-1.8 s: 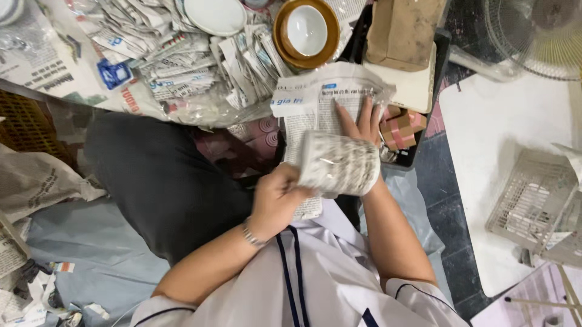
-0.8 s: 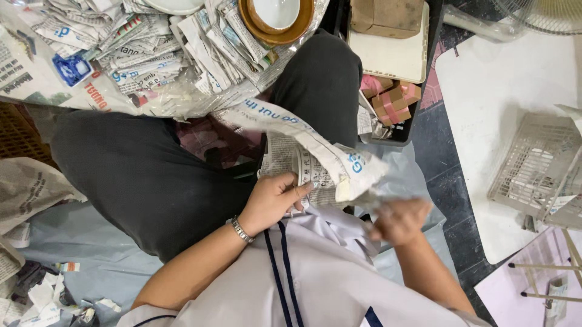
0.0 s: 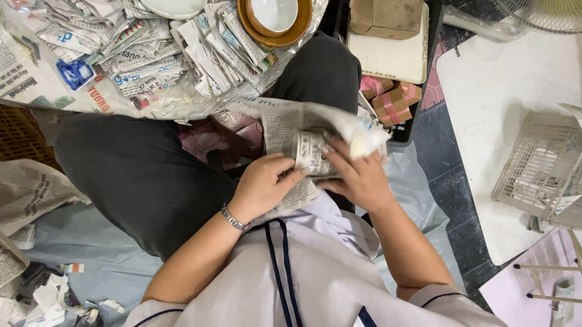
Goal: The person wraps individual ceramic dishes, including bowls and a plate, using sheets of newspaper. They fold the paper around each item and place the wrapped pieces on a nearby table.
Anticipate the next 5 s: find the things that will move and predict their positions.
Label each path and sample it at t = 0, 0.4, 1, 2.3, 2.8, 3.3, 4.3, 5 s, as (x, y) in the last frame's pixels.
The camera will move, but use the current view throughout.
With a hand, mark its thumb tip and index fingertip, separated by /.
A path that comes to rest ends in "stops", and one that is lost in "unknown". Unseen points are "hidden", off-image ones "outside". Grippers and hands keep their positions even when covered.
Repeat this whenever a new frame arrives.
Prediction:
white patterned ceramic mug: (320, 153) (320, 146) (327, 153) hidden hidden hidden (310, 170) (323, 154)
newspaper sheet with blue lettering: (309, 136) (305, 133) (310, 138) (305, 138) (318, 144) (304, 149) (312, 144) (306, 132)
left hand: (306, 175)/(296, 172) (311, 231)/(305, 206) (314, 173)/(317, 149) (305, 174)/(312, 154) (312, 180)/(304, 136) (291, 140)/(292, 119) (327, 92)/(327, 90) (304, 166)/(306, 143)
right hand: (321, 185)/(328, 152) (328, 172)/(329, 130) (325, 179)/(318, 135) (334, 136)/(321, 115) (332, 188)/(322, 181) (321, 189)/(319, 155) (325, 197)/(310, 156) (321, 174)/(313, 128)

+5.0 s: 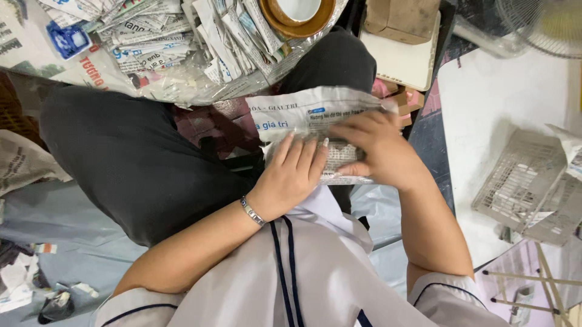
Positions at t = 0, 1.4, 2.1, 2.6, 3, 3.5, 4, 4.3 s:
white patterned ceramic mug: (338, 156) hidden hidden hidden hidden (269, 201) hidden hidden
newspaper sheet with blue lettering: (323, 132) (325, 154) (322, 162) (306, 158) (288, 147) (250, 195) (268, 184) (277, 182)
left hand: (316, 167)/(322, 143) (306, 180)/(314, 151) (312, 198)/(310, 152) (299, 180)/(272, 135) (301, 201)/(292, 156) (275, 197)/(273, 151) (283, 233)/(283, 179) (284, 224)/(279, 161)
right hand: (334, 177)/(331, 129) (331, 199)/(320, 160) (326, 200)/(328, 144) (315, 189)/(321, 143) (293, 184)/(317, 146) (296, 192)/(287, 151) (285, 231)/(293, 211) (286, 227)/(284, 202)

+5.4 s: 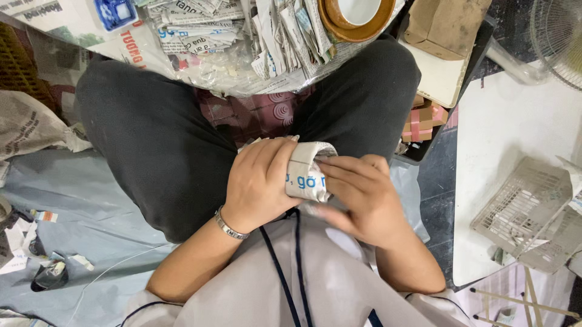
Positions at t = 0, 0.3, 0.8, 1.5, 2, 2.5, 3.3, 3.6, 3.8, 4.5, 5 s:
newspaper sheet with blue lettering: (302, 170) (307, 168) (294, 150) (350, 193) (365, 201) (360, 198) (373, 201) (381, 201) (384, 192) (383, 191) (379, 191)
left hand: (306, 186)/(294, 139) (313, 182)/(304, 140) (318, 157)/(325, 132) (321, 235)/(352, 226) (370, 210)/(383, 179) (369, 212)/(381, 169) (373, 206)/(388, 187) (374, 201)/(390, 180) (381, 203)/(392, 179) (370, 206)/(382, 162) (358, 203)/(372, 163)
right hand: (314, 208)/(325, 181) (309, 190)/(318, 195) (329, 181)/(366, 137) (347, 181)/(354, 155) (355, 178)/(361, 155) (360, 217)/(360, 201) (392, 214)/(388, 175) (324, 250)/(315, 240) (324, 222)/(335, 189) (363, 190)/(391, 168) (355, 197)/(396, 166)

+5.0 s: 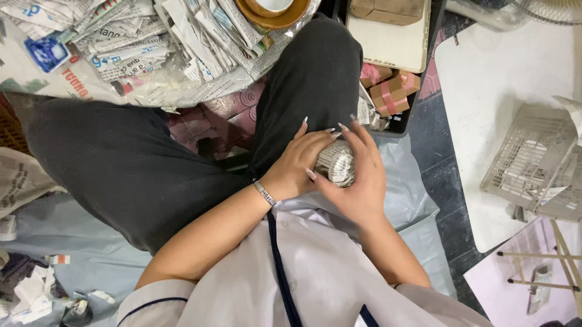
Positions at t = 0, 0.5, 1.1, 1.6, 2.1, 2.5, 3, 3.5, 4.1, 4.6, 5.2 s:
newspaper sheet with blue lettering: (335, 163) (349, 157) (266, 196) (136, 180) outside outside outside stops
left hand: (330, 180)/(331, 139) (331, 198)/(288, 130) (285, 235)/(255, 169) (178, 198)/(112, 142) outside outside (12, 12)/outside (13, 61)/outside (135, 29)/outside (126, 12)/outside (59, 19)/(57, 16)
right hand: (318, 175)/(348, 135) (386, 161)/(373, 133) (308, 165)/(271, 117) (242, 150)/(232, 120) (254, 137)/(247, 119) (248, 134)/(242, 120) (239, 138)/(231, 119) (239, 124)/(227, 108) (165, 33)/outside (174, 3)/outside (166, 30)/outside

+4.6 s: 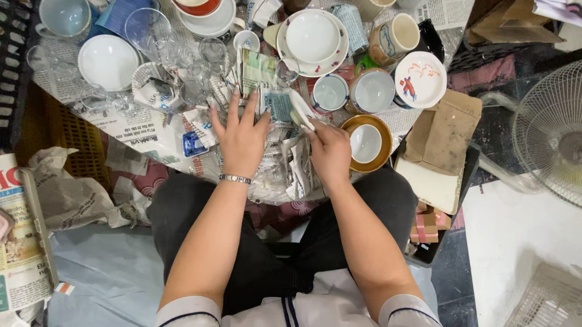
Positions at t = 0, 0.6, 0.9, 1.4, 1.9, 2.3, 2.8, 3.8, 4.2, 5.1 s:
newspaper sheet with red headline: hidden (299, 184) (301, 198) (305, 188) (314, 188) (319, 180) (306, 190) (311, 172) (347, 206) (378, 234)
left hand: (271, 126)/(268, 115) (243, 136)/(242, 134) (284, 201)/(279, 203) (276, 191)/(273, 192) (315, 216)/(301, 188) (318, 220)/(295, 181) (267, 188)/(274, 180) (262, 180)/(265, 174) (306, 222)/(294, 195) (346, 221)/(352, 217)
right hand: (308, 131)/(309, 121) (298, 148)/(303, 125) (291, 229)/(316, 173) (323, 188)/(320, 176) (321, 190)/(319, 180) (342, 179)/(326, 179) (350, 178)/(367, 162) (379, 179)/(360, 166) (422, 201)/(407, 185) (440, 231)/(437, 221)

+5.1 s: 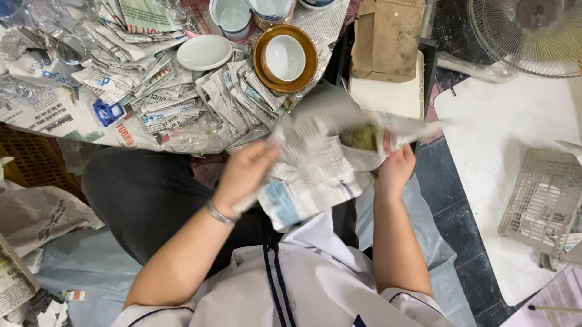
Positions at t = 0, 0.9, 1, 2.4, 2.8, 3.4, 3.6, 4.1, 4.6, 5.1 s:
newspaper sheet with red headline: (327, 159) (319, 165) (308, 167) (313, 141) (313, 143) (298, 139) (306, 130) (312, 143) (315, 143) (303, 150)
tall clear glass: hidden hidden hidden outside outside (184, 95) (294, 160) (323, 176) (324, 189) (322, 168)
left hand: (278, 149)/(286, 145) (290, 262)/(295, 245) (314, 248)/(324, 228) outside outside unknown
right hand: (392, 140)/(389, 132) (393, 102)/(410, 77) (394, 103)/(410, 76) (316, 173)/(330, 138) (336, 147)/(333, 137) (304, 156)/(322, 110) (311, 159)/(332, 114) (339, 164)/(342, 137) (335, 217)/(344, 187) (335, 200)/(342, 166)

